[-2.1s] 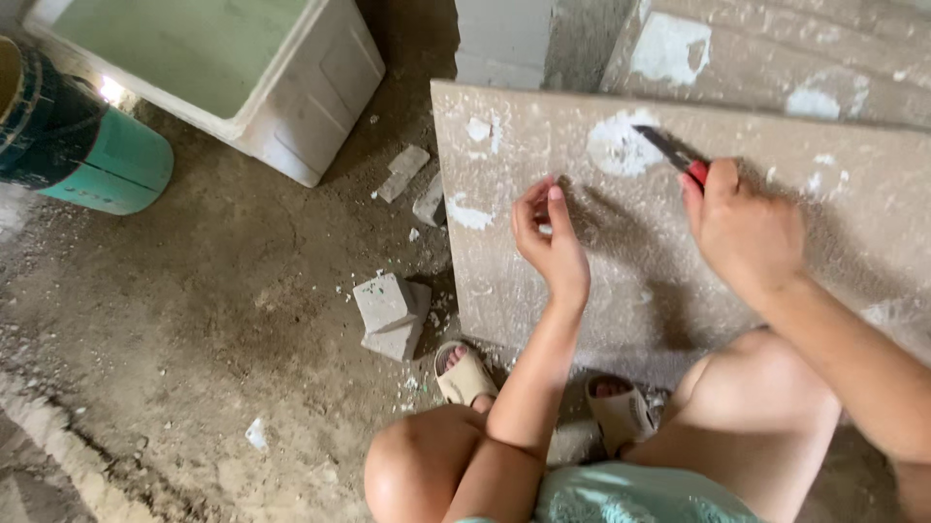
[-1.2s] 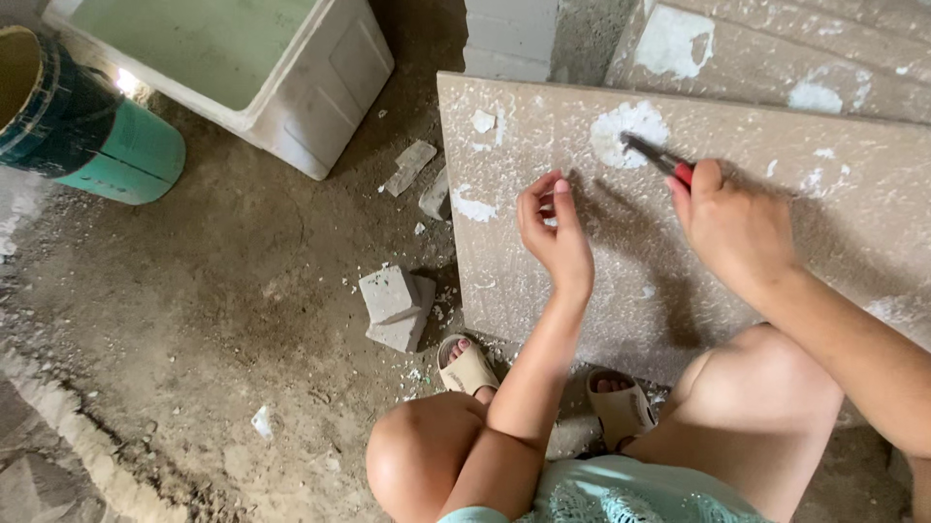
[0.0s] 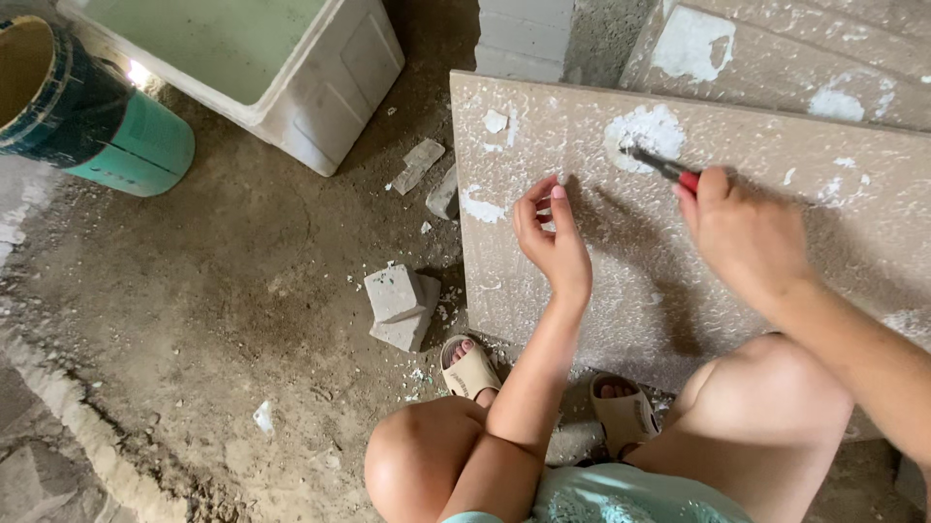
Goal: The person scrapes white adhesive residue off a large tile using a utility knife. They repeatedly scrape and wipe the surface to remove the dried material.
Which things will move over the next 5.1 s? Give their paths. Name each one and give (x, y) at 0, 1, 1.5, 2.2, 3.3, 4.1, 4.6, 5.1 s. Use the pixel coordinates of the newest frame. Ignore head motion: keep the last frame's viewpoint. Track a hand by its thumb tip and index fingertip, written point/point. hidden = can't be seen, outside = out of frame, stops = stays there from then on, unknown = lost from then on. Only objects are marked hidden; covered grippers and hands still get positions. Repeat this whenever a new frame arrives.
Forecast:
red utility knife: (688, 180) (725, 201) (719, 203) (712, 193) (710, 196) (677, 219) (658, 204) (669, 220)
left hand: (557, 190)/(555, 182) (586, 198)/(562, 172) (713, 223)/(677, 158) (707, 213)/(672, 147) (701, 205)/(673, 141) (670, 241)/(640, 181) (643, 223)/(624, 167) (654, 232)/(641, 173)
right hand: (679, 192)/(716, 205) (707, 212)/(732, 228) (706, 211)/(730, 226) (701, 207)/(715, 216) (713, 215)/(725, 219) (666, 226)/(688, 239) (650, 215)/(664, 225) (654, 224)/(662, 238)

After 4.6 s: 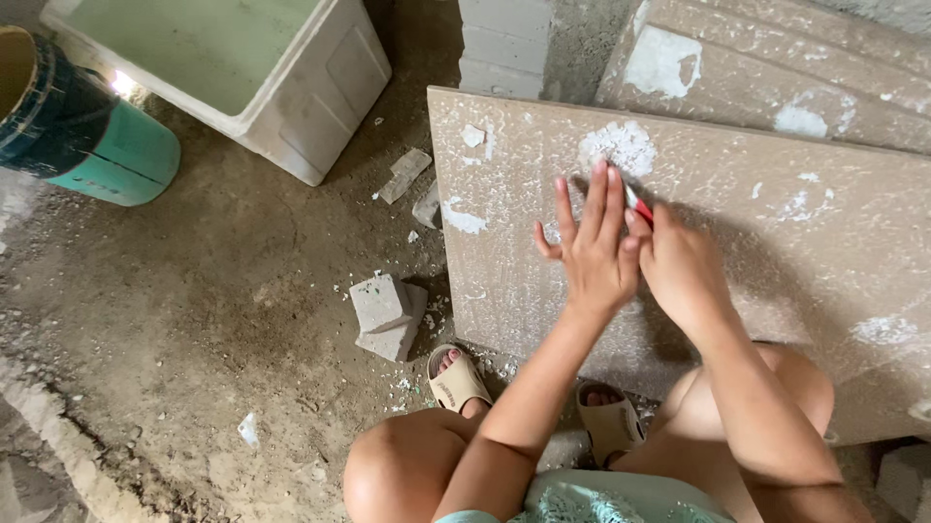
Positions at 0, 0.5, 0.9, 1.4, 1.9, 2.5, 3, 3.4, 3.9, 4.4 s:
red utility knife: (644, 212) (655, 228) (649, 220) (638, 202) (681, 144) (691, 134) (694, 138) (692, 138) (717, 200) (724, 161)
left hand: (628, 230)/(610, 176) (638, 239)/(626, 182) (633, 233)/(618, 177) (621, 219)/(606, 165) (613, 158)/(573, 161) (484, 162)/(470, 160) (587, 143)/(589, 153) (520, 164)/(514, 164) (606, 174)/(600, 180) (651, 227)/(630, 187)
right hand: (636, 222)/(650, 233) (640, 231)/(648, 245) (641, 227)/(652, 239) (635, 216)/(651, 224) (668, 157)/(673, 176) (675, 140)/(676, 166) (677, 146)/(680, 168) (677, 147)/(680, 170) (715, 210)/(736, 236) (718, 167)/(768, 208)

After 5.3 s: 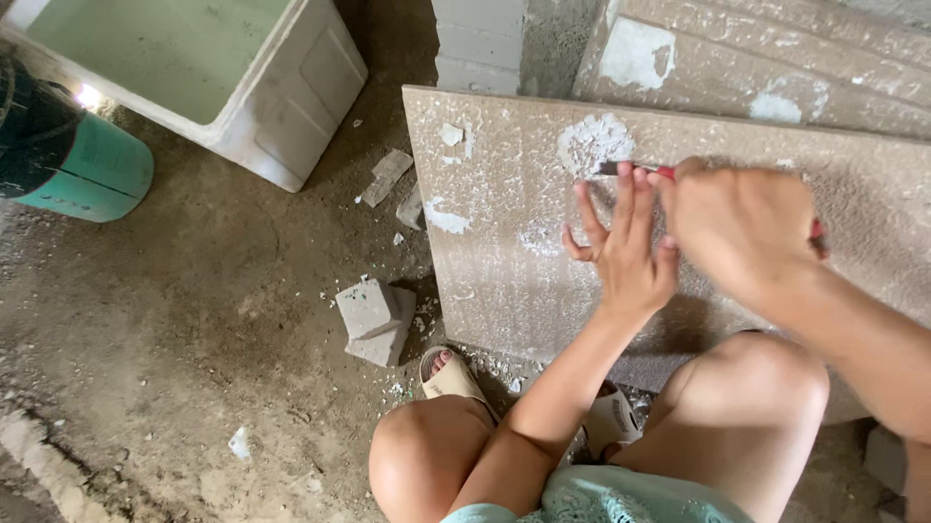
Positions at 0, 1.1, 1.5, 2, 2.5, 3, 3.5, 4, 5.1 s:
red utility knife: (666, 173) (656, 181) (680, 161) (666, 138) (650, 128) (642, 135) (668, 121) (705, 113) (721, 120)
left hand: (673, 229)/(645, 172) (654, 233)/(625, 173) (668, 221)/(638, 157) (675, 209)/(636, 143) (667, 201)/(624, 136) (659, 197)/(604, 139) (681, 215)/(611, 151) (634, 144)/(567, 98) (687, 193)/(613, 122)
right hand: (667, 187)/(710, 215) (654, 190)/(681, 220) (667, 172)/(699, 207) (662, 153)/(711, 195) (652, 146)/(694, 169) (631, 161)/(694, 190) (668, 118)/(703, 142) (690, 112)/(711, 142) (711, 127)/(733, 150)

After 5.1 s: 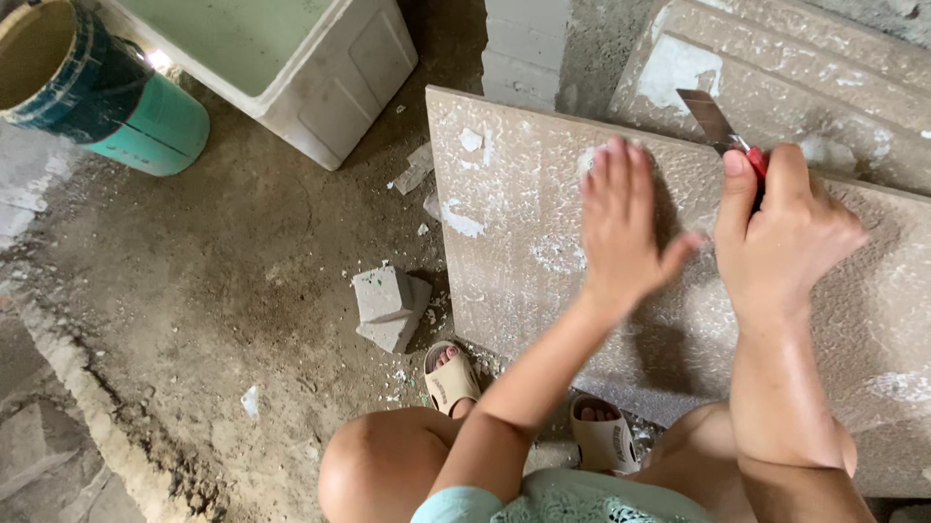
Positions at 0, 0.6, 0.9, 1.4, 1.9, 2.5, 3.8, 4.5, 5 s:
left hand: (706, 229)/(640, 147) (682, 240)/(627, 158) (675, 237)/(614, 158) (707, 255)/(659, 172) (653, 205)/(573, 149) (637, 197)/(566, 133) (622, 198)/(630, 182) (620, 179)/(610, 171) (636, 233)/(626, 229)
right hand: (741, 166)/(762, 191) (736, 180)/(752, 201) (736, 176)/(755, 196) (743, 170)/(758, 193) (734, 169)/(749, 200) (735, 177)/(749, 199) (737, 172)/(753, 196) (733, 173)/(749, 197) (731, 174)/(744, 199)

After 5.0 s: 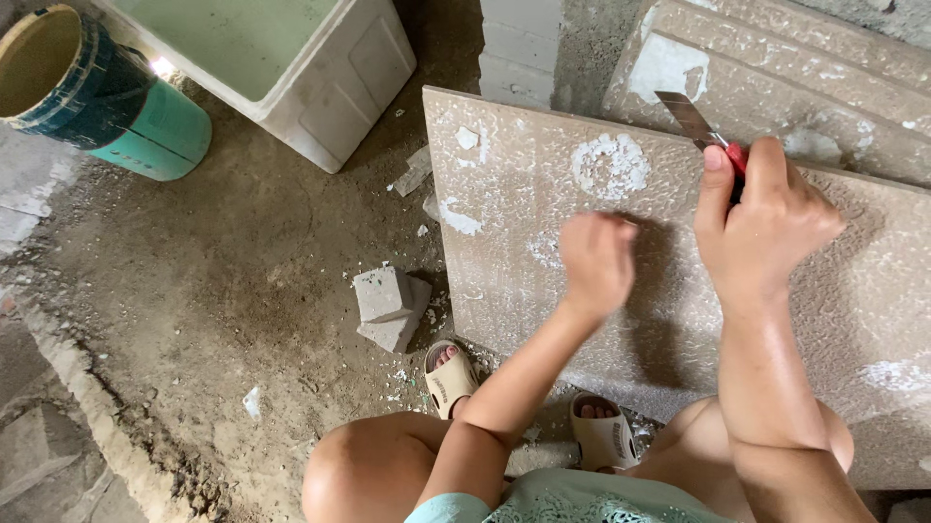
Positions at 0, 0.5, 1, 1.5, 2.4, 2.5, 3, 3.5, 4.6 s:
red utility knife: (733, 154) (739, 161) (722, 196) (672, 173) (671, 158) (644, 152) (669, 169) (656, 154) (658, 172)
left hand: (635, 226)/(626, 221) (650, 219)/(625, 147) (540, 138)/(480, 89) (601, 204)/(589, 166) (653, 221)/(614, 152) (639, 211)/(596, 143) (665, 229)/(619, 155) (659, 220)/(609, 147) (653, 271)/(625, 204)
right hand: (728, 164)/(742, 189) (731, 164)/(748, 191) (710, 203)/(740, 225) (671, 190)/(710, 219) (656, 169)/(699, 190) (635, 165)/(680, 183) (663, 174)/(702, 206) (654, 161)/(696, 193) (648, 198)/(682, 210)

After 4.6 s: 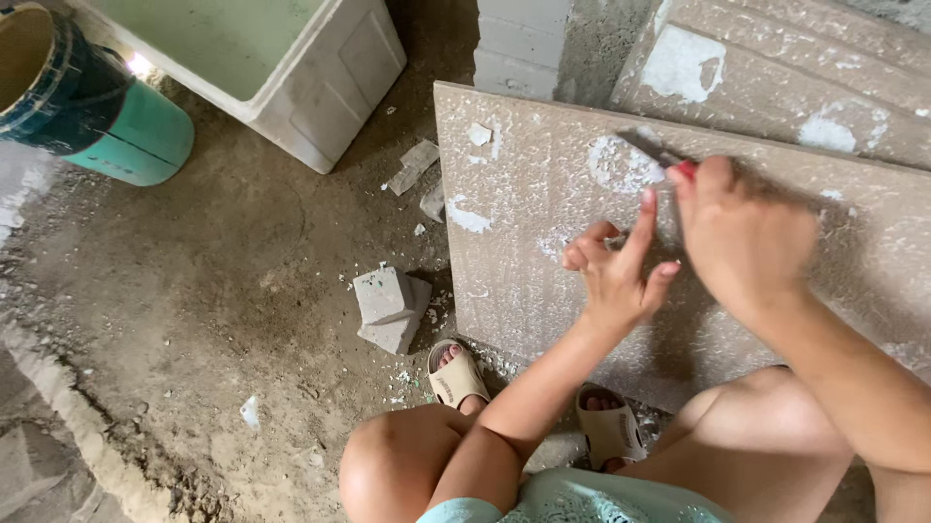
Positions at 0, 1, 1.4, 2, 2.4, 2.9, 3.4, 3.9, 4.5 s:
red utility knife: (684, 169) (777, 147) (786, 158) (778, 153) (781, 158) (732, 225) (755, 219) (774, 213) (708, 202)
left hand: (680, 270)/(648, 201) (702, 195)/(642, 126) (695, 222)/(656, 144) (715, 216)/(643, 144) (703, 222)/(655, 142) (643, 210)/(634, 177) (658, 176)/(653, 167) (665, 186)/(659, 185) (685, 224)/(672, 181)
right hand: (673, 196)/(708, 207) (771, 154)/(785, 181) (777, 162)/(792, 185) (774, 168)/(782, 190) (772, 159)/(783, 189) (727, 235)/(753, 258) (745, 227)/(772, 250) (760, 221)/(791, 247) (704, 206)/(725, 218)

